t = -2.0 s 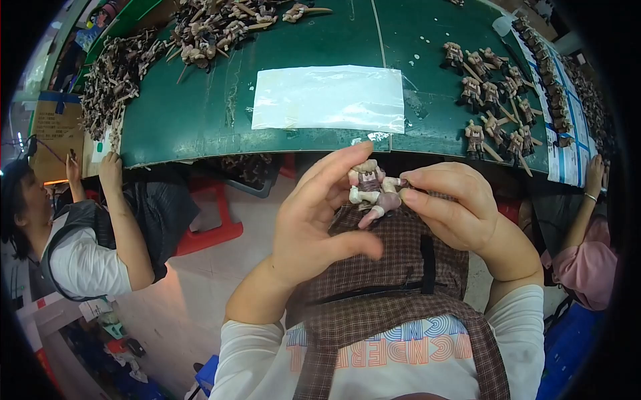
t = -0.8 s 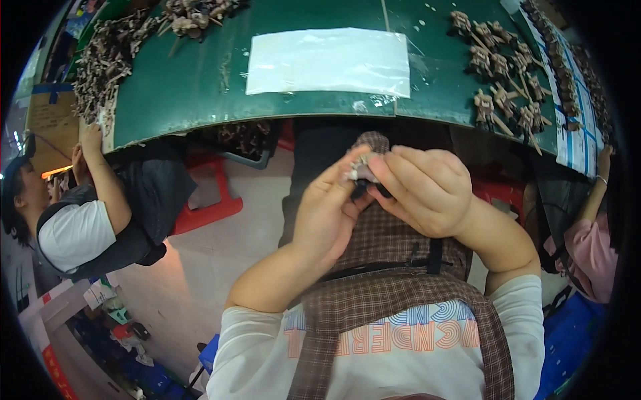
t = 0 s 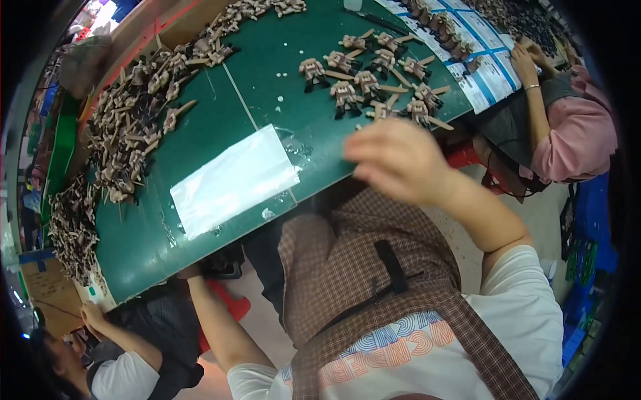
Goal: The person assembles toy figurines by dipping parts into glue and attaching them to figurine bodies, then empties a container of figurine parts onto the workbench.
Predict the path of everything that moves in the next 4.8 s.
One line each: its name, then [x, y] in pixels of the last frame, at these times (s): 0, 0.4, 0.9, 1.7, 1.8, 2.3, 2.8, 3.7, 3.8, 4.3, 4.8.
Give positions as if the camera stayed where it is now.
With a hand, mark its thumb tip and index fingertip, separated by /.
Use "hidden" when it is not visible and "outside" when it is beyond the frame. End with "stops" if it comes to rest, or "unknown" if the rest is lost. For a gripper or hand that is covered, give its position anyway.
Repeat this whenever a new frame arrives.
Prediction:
figurine body with sword: [312, 72] [312, 72] [312, 72] [300, 73] [294, 76] [332, 233] [318, 270] [296, 263] [296, 261] [282, 257] [280, 259]
figurine limb part: hidden hidden [306, 17] [364, 52] [366, 50] [347, 28] [297, 54] [239, 97] [223, 131] [220, 163] [220, 166]
left hand: [186, 222]/[178, 215] [235, 281]/[226, 274] [299, 162]/[294, 136] [310, 92]/[294, 63] [304, 92]/[285, 65] [342, 261]/[322, 205] [334, 293]/[311, 244] [317, 288]/[292, 237] [318, 288]/[293, 236] [302, 283]/[277, 231] [299, 284]/[271, 231]
right hand: [359, 173]/[353, 153] [305, 13]/[299, 3] [318, 17]/[306, 10] [359, 66]/[349, 47] [360, 64]/[355, 48] [348, 31]/[338, 34] [296, 53]/[290, 64] [263, 97]/[259, 90] [247, 127]/[242, 119] [237, 158]/[241, 152] [240, 161]/[240, 154]

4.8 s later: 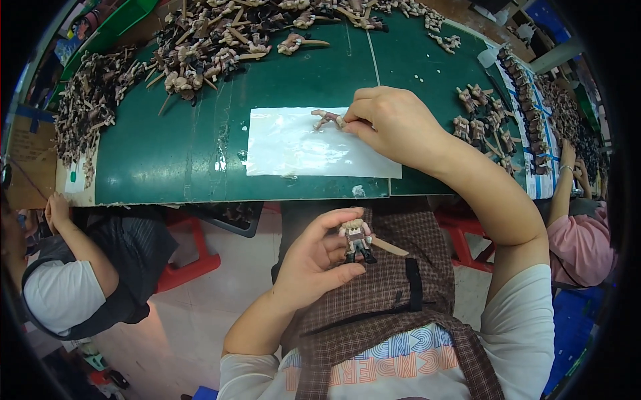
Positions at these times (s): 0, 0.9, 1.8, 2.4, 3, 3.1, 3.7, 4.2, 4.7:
figurine body with sword: [357, 239] [401, 239] [403, 243] [375, 228] [348, 257] [299, 227] hidden hidden hidden
figurine limb part: [327, 119] [406, 252] [405, 254] [373, 231] [347, 256] [294, 226] hidden hidden hidden
figurine limb part: hidden hidden hidden hidden hidden hidden [457, 46] outside [464, 72]
left hand: [358, 271]/[356, 208] [405, 273]/[398, 205] [393, 260]/[388, 205] [358, 231]/[360, 199] [328, 249]/[333, 228] [279, 228]/[279, 209] [228, 220]/[223, 209] [370, 252]/[386, 252] [435, 184]/[457, 151]
right hand: [352, 127]/[353, 120] [422, 256]/[427, 250] [422, 255]/[426, 245] [389, 249]/[392, 222] [376, 271]/[372, 250] [375, 271]/[373, 250] [469, 94]/[468, 84] outside [450, 74]/[457, 65]

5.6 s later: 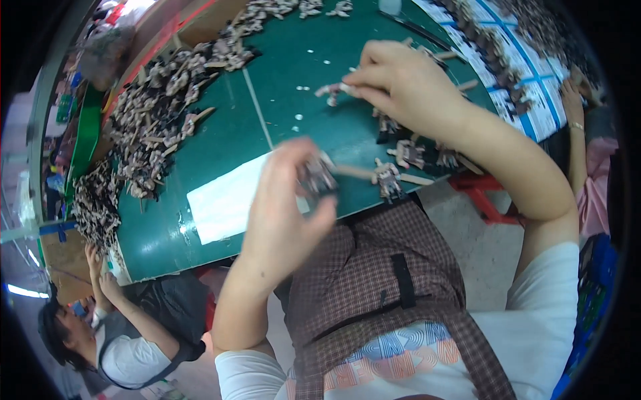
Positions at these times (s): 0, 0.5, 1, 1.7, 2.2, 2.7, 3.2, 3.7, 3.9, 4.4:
figurine body with sword: [317, 177] [316, 270] [313, 293] [282, 279] [309, 276] [310, 273] [305, 280] [302, 260] [301, 258] [312, 262]
figurine limb part: [335, 92] [282, 139] [226, 184] [251, 231] [315, 302] [318, 296] [313, 300] [302, 274] [299, 270] [301, 275]
left hand: [330, 202]/[319, 150] [333, 295]/[318, 249] [321, 317]/[310, 269] [300, 304]/[272, 249] [337, 308]/[295, 246] [341, 305]/[297, 248] [306, 304]/[297, 250] [289, 265]/[297, 231] [286, 263]/[299, 231] [301, 262]/[309, 238]
right hand: [367, 89]/[359, 78] [321, 130]/[318, 119] [252, 173]/[257, 163] [296, 219]/[297, 213] [356, 285]/[346, 283] [356, 282]/[347, 278] [351, 283]/[348, 280] [333, 275]/[319, 260] [325, 277]/[305, 257] [334, 268]/[312, 257]

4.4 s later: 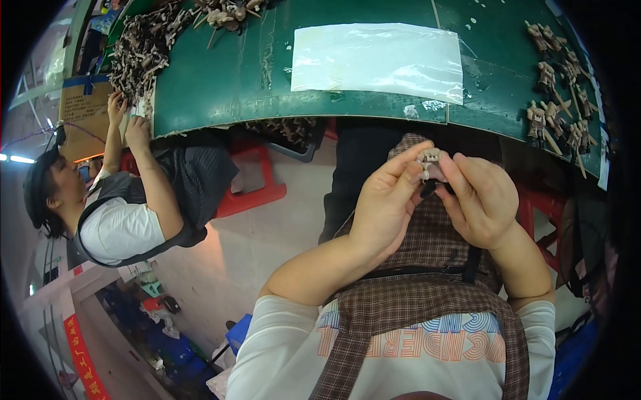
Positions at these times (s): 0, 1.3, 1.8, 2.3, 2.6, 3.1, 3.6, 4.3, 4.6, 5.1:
figurine body with sword: [537, 122] [537, 122] [524, 122] [514, 159] [447, 195] [431, 196] [435, 199] [412, 182] [412, 175] [385, 144]
figurine limb part: hidden hidden outside outside outside hidden outside [375, 35] [376, 31] [418, 56]
left hand: [416, 162]/[428, 141] [503, 179]/[526, 131] [520, 148]/[531, 96] [513, 186]/[521, 126] [447, 233]/[462, 166] [436, 230]/[448, 168] [428, 235]/[446, 167] [419, 217]/[417, 150] [416, 214]/[417, 141] [401, 178]/[382, 110]

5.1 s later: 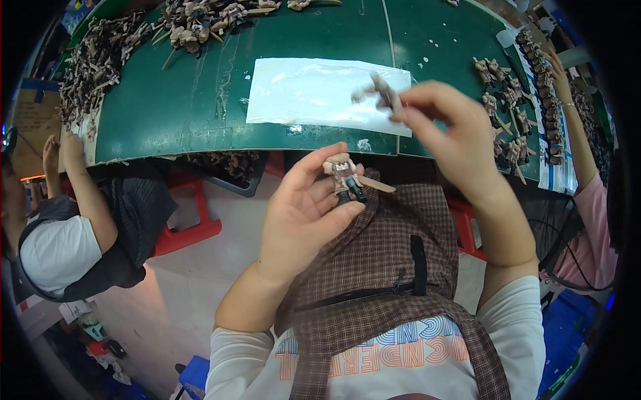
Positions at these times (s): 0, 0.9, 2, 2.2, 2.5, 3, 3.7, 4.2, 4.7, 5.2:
figurine body with sword: [345, 177] [409, 196] [383, 201] [353, 206] hidden hidden hidden hidden hidden hidden
figurine limb part: [381, 94] [401, 215] [376, 205] [347, 211] hidden hidden hidden hidden hidden hidden
figurine body with sword: [494, 138] [494, 138] [494, 138] [494, 138] [494, 138] [494, 138] [477, 146] [387, 220] [352, 217] [342, 197]
figurine limb part: hidden hidden hidden hidden hidden hidden [446, 40] [440, 59] [346, 65] [338, 69]
left hand: [360, 208]/[339, 144] [417, 241]/[403, 158] [369, 203]/[377, 177] [334, 206]/[338, 177] [192, 160]/[186, 150] [377, 211]/[368, 207] [468, 159]/[477, 122] [382, 249]/[384, 192] [354, 252]/[350, 191] [344, 233]/[339, 162]
right hand: [401, 117]/[401, 104] [430, 223]/[435, 209] [396, 222]/[409, 198] [387, 245]/[386, 205] [441, 141]/[443, 128] outside [455, 40]/[450, 29] [458, 62]/[461, 60] [371, 75]/[370, 67] [362, 79]/[367, 77]

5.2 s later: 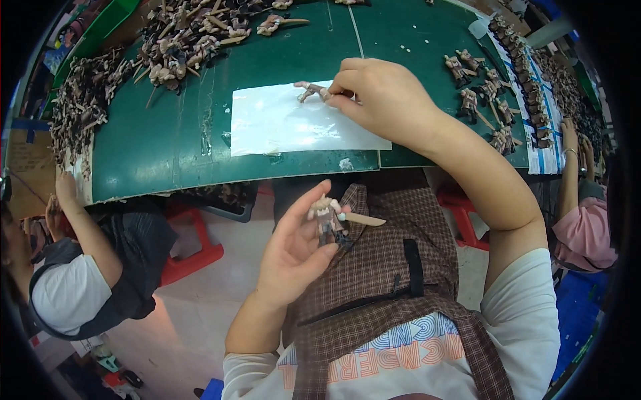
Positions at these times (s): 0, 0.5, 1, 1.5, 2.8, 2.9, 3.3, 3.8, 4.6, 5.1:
figurine body with sword: [327, 218] [363, 213] [390, 220] [383, 216] hidden hidden hidden hidden hidden hidden
figurine limb part: [312, 92] [392, 227] [398, 237] [388, 227] hidden hidden hidden hidden hidden hidden
figurine body with sword: [469, 103] [469, 103] [469, 103] [469, 103] [469, 103] [469, 103] [469, 103] [455, 123] [426, 162] [397, 238]
figurine limb part: hidden hidden hidden hidden hidden hidden hidden [379, 11] [408, 69] [350, 91]
left hand: [334, 250]/[322, 185] [374, 245]/[356, 176] [401, 254]/[388, 181] [371, 228]/[373, 182] [189, 175]/[181, 174] [200, 172]/[191, 170] [426, 189]/[433, 159] [448, 155]/[461, 133] [429, 192]/[422, 142] [383, 270]/[392, 210]
right hand: [336, 99]/[341, 96] [410, 223]/[411, 215] [426, 236]/[422, 225] [423, 235]/[413, 214] [444, 184]/[445, 173] [454, 171]/[456, 160] [441, 15]/[434, 1] [417, 28]/[392, 9] [427, 79]/[423, 65] [375, 99]/[371, 92]

